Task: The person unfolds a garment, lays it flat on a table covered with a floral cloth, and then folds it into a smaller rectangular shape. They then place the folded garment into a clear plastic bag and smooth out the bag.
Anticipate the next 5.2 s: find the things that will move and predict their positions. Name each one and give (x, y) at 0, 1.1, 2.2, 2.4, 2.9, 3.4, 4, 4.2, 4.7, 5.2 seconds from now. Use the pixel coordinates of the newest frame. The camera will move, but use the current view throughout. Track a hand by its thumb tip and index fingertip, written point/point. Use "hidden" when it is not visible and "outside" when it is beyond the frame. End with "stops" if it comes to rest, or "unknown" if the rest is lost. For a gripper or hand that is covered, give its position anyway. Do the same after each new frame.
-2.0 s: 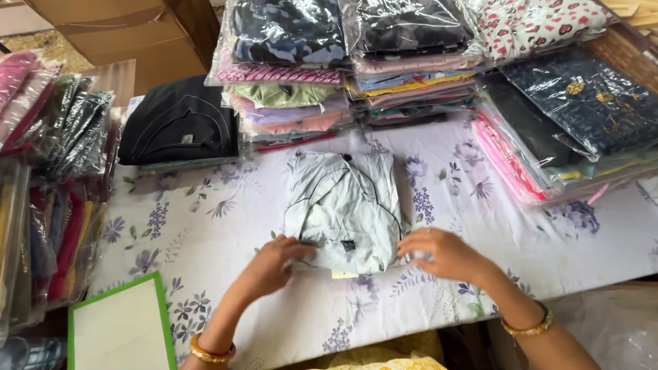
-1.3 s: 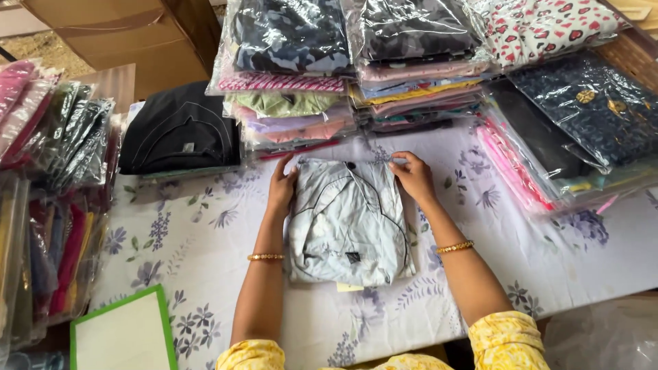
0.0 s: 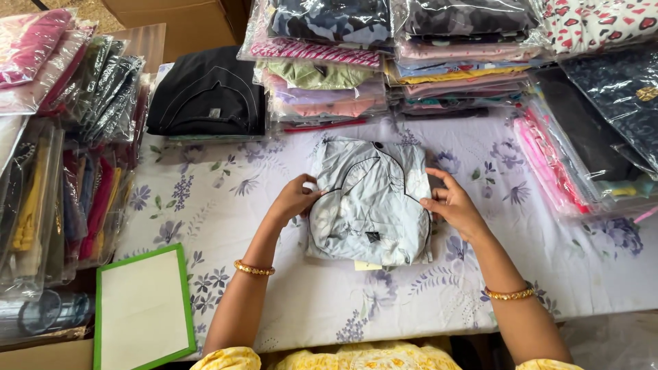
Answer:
light blue folded shirt with tag: (370, 201) (366, 192) (367, 181) (368, 185) (364, 177) (366, 183) (368, 183) stops
left hand: (323, 191)/(318, 183) (320, 138)/(312, 124) (320, 140)/(305, 123) (320, 142)/(313, 125) (325, 228)/(351, 202) (328, 242)/(347, 200) (333, 245)/(345, 227) (316, 208)/(325, 197) (320, 223)/(329, 210) (312, 199)/(310, 191)
right hand: (420, 205)/(422, 175) (414, 146)/(418, 133) (409, 141)/(425, 124) (415, 150)/(421, 131) (377, 247)/(363, 243) (407, 191)/(412, 173) (422, 194)/(426, 170) (427, 188)/(430, 167) (406, 201)/(402, 192) (366, 231)/(363, 217)

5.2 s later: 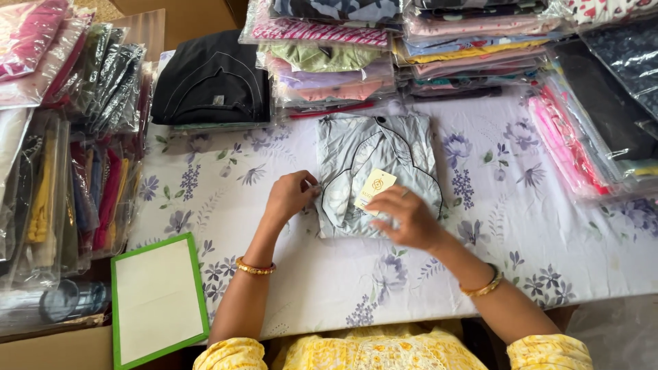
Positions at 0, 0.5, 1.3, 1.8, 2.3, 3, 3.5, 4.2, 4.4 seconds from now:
left hand: (317, 190)/(314, 182) (318, 180)/(319, 173) (331, 194)/(322, 165) (326, 196)/(325, 171) (368, 160)/(369, 137) (362, 166)/(356, 136) (309, 190)/(301, 156) (308, 192)/(302, 162) (309, 191)/(302, 162)
right hand: (370, 222)/(367, 207) (349, 205)/(340, 199) (440, 184)/(441, 169) (441, 200)/(447, 177) (396, 166)/(405, 135) (404, 180)/(411, 150) outside outside outside

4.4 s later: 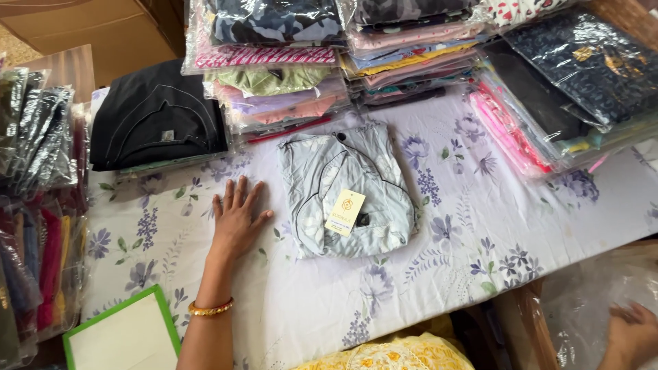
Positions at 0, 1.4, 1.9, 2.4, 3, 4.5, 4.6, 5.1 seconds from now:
light blue folded shirt with tag: (345, 191) (345, 191) (345, 191) (345, 191) (345, 191) (439, 164) (441, 163) (436, 157)
clear plastic bag: hidden (604, 270) (385, 196) (332, 214) (324, 195) (307, 225) (314, 229) (314, 229)
left hand: (272, 212)/(260, 183) (270, 210)/(257, 181) (269, 199)/(262, 177) (300, 216)/(288, 172) (279, 198)/(274, 172) (282, 211)/(272, 178) (292, 209)/(290, 176) (398, 181)/(411, 176)
right hand: (612, 304)/(630, 302) (600, 270)/(605, 273) (406, 201)/(410, 183) (356, 209)/(347, 182) (338, 132)/(339, 133) (468, 154)/(478, 113) (468, 156)/(474, 118) (438, 163)/(438, 150)

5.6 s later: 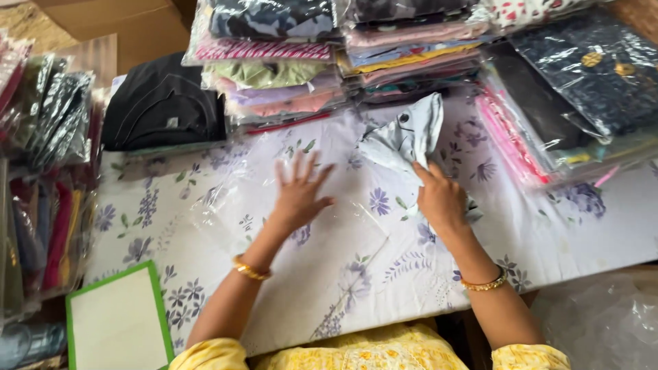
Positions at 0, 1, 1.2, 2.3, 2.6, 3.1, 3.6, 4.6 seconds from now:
light blue folded shirt with tag: (413, 150) (412, 145) (381, 143) (289, 222) (298, 216) (393, 162) (389, 166) (366, 263)
clear plastic bag: (291, 228) (291, 228) (291, 228) (291, 228) (291, 228) (291, 223) (294, 206) (284, 187)
left hand: (335, 204)/(332, 168) outside/(367, 284) (282, 263)/(296, 228) unknown
right hand: (422, 187)/(414, 165) (434, 177)/(423, 155) (418, 172)/(408, 147) (335, 234)/(311, 220) (346, 229)/(323, 215) (438, 196)/(427, 168) (446, 211)/(435, 184) (427, 268)/(396, 252)

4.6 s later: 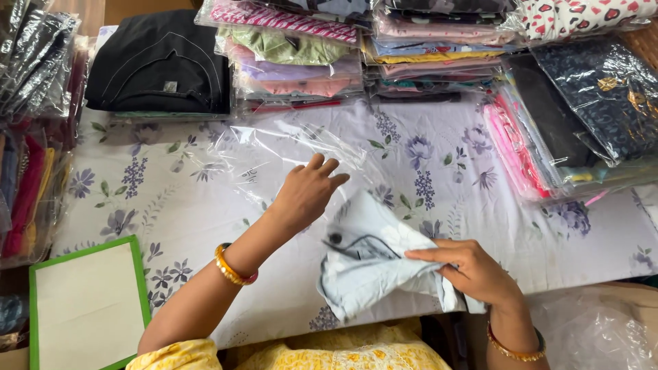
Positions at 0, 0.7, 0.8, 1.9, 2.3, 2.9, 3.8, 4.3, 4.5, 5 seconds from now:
light blue folded shirt with tag: (383, 259) (380, 224) (377, 218) (319, 219) (303, 188) (304, 189) (316, 184) (307, 180) (311, 178) (316, 177)
clear plastic bag: (298, 173) (279, 175) (278, 175) (278, 189) (287, 178) (300, 186) (314, 184) (305, 180) (307, 179) (311, 177)
left hand: (323, 189)/(343, 178) (307, 194)/(310, 185) (303, 196)/(315, 173) (316, 242)/(350, 198) (329, 256)/(378, 207) (312, 229)/(310, 173) (233, 169)/(229, 154) stops
right hand: (439, 270)/(411, 251) (426, 244)/(409, 220) (424, 239)/(409, 215) (365, 244)/(345, 226) (338, 213)/(326, 190) (335, 219)/(334, 175) (318, 204)/(296, 180) (271, 202)/(256, 188) (265, 204)/(253, 181) (265, 195)/(262, 178)

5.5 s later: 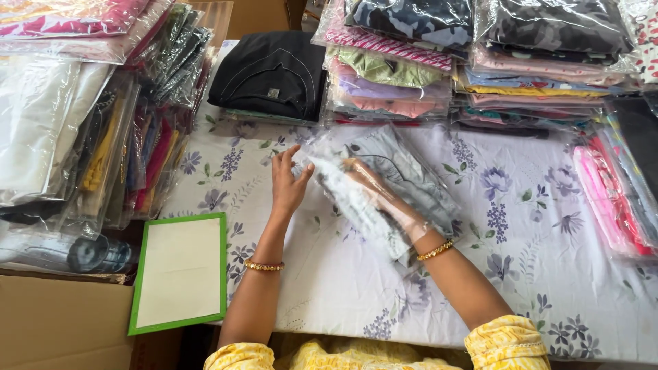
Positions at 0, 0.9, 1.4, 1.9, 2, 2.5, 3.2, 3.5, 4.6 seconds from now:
left hand: (312, 165)/(299, 145) (313, 168)/(301, 149) (315, 169)/(305, 151) (324, 177)/(314, 156) (324, 177)/(313, 156) (328, 185)/(315, 159) (322, 176)/(308, 156) (321, 178)/(310, 158) (308, 163)/(305, 153)
right hand: (349, 177)/(350, 169) (340, 194)/(318, 186) (336, 201)/(314, 187) (367, 212)/(362, 181) (368, 207)/(370, 170) (371, 207)/(365, 172) (357, 207)/(361, 176) (356, 215)/(353, 178) (343, 208)/(338, 201)

